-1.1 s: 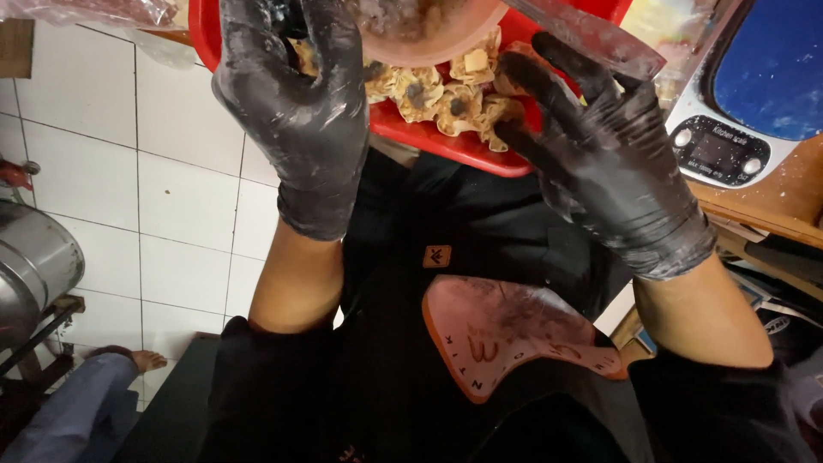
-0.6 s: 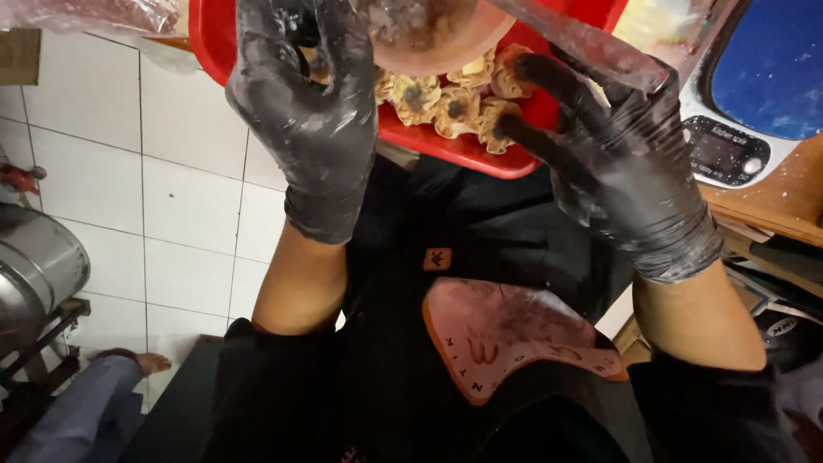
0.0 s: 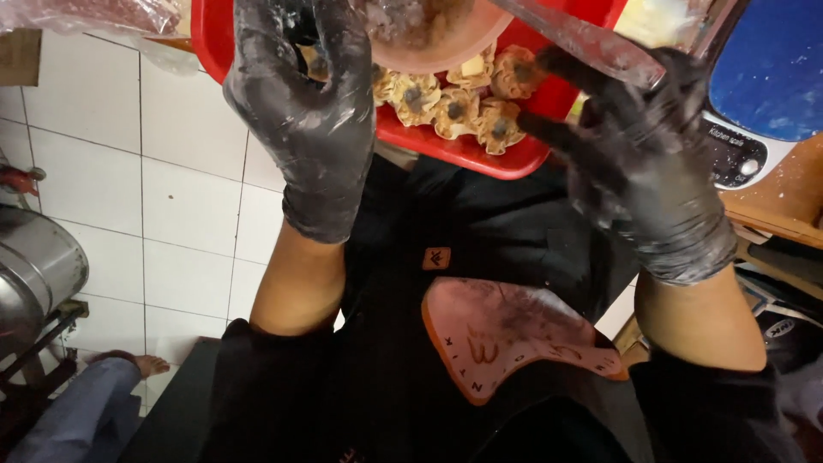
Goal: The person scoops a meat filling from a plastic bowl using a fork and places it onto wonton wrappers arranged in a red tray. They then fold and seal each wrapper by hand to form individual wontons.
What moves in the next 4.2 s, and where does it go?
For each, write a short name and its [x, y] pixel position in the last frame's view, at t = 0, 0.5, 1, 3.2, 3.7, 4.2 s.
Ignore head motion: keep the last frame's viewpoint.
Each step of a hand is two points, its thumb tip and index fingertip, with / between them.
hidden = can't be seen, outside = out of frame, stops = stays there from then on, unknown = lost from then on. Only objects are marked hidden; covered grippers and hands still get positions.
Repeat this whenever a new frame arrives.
round translucent plastic bowl: [432, 26] [489, 21] outside hidden hidden hidden
metal fork: [571, 33] [592, 48] outside hidden hidden hidden
left hand: outside outside [777, 46]/[734, 72] outside outside outside
right hand: [554, 165]/[516, 119] [638, 101]/[598, 86] [782, 165]/outside unknown

